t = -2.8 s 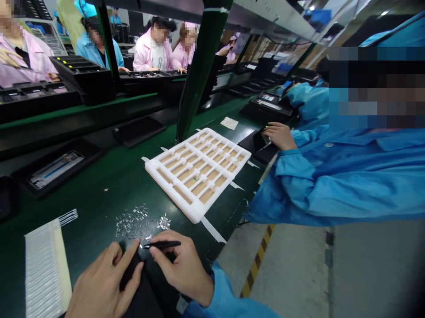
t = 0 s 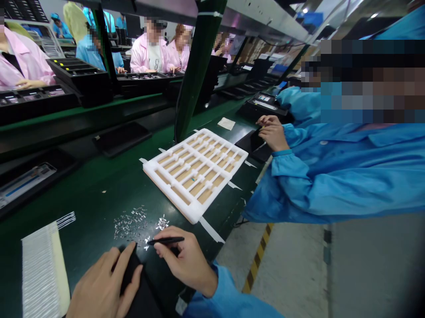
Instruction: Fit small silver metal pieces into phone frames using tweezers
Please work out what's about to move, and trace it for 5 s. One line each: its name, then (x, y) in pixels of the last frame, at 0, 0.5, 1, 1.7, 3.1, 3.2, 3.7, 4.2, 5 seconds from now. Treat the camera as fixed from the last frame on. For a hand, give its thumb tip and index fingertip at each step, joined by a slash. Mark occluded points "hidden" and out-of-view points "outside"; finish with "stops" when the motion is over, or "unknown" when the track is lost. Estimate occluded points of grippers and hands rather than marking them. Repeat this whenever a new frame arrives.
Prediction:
black tweezers: (166, 240) (165, 241) (164, 229) (165, 241) (165, 243) (166, 243) (164, 243) (164, 243) (168, 241)
left hand: (136, 269)/(134, 246) (136, 269)/(135, 246) (137, 262)/(140, 241) (135, 259)/(142, 235) (135, 262)/(140, 240) (135, 263)/(140, 241) (136, 262)/(140, 241) (136, 266)/(140, 244) (138, 264)/(144, 242)
right hand: (156, 244)/(151, 241) (157, 244)/(151, 241) (150, 235)/(151, 233) (156, 245)/(152, 241) stops

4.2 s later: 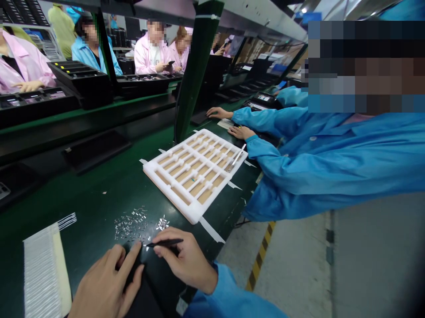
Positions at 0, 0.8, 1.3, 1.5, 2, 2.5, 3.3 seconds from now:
black tweezers: (165, 243) (168, 241) (165, 243) (167, 244) (167, 244) (166, 234) (167, 243)
right hand: (155, 247)/(151, 245) (157, 248)/(155, 243) (155, 248)/(150, 245) (157, 248)/(152, 246) (157, 249)/(152, 247) (152, 239)/(155, 238) (155, 250)/(153, 247)

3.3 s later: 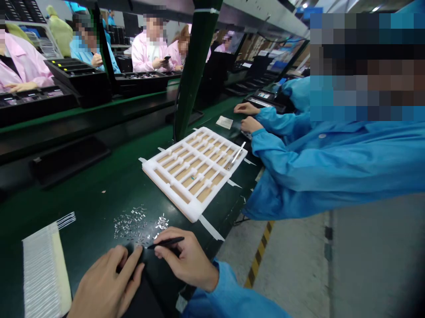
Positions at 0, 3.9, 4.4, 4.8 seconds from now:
black tweezers: (166, 242) (176, 230) (188, 239) (166, 278)
silver phone frame with blue strips: (236, 155) hidden hidden outside
right hand: (154, 249)/(152, 246) (164, 232)/(163, 233) (179, 241)/(173, 240) (149, 286)/(145, 286)

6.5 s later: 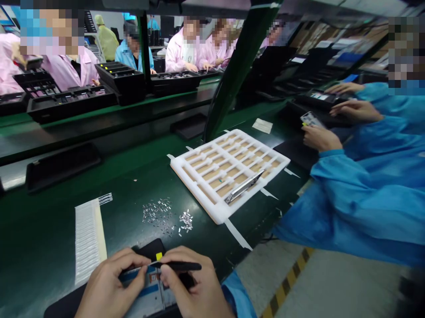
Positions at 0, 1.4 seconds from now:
silver phone frame with blue strips: (147, 293) (137, 294)
left hand: (146, 266)/(149, 266) (119, 236)/(118, 229)

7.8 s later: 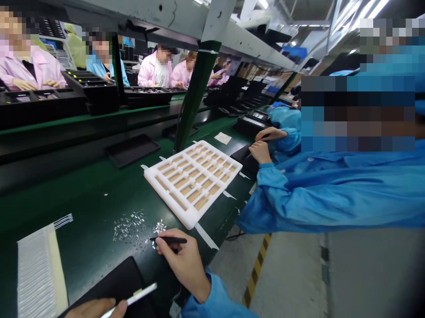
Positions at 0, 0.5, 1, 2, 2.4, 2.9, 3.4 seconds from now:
black tweezers: (169, 239) (162, 291) (149, 292) (155, 298) (153, 312) outside (180, 271)
right hand: (156, 238)/(156, 237) (142, 300)/(138, 301) (135, 298)/(130, 302) (137, 303)/(132, 303) (133, 314)/(123, 308) (135, 313)/(124, 315) (166, 268)/(160, 269)

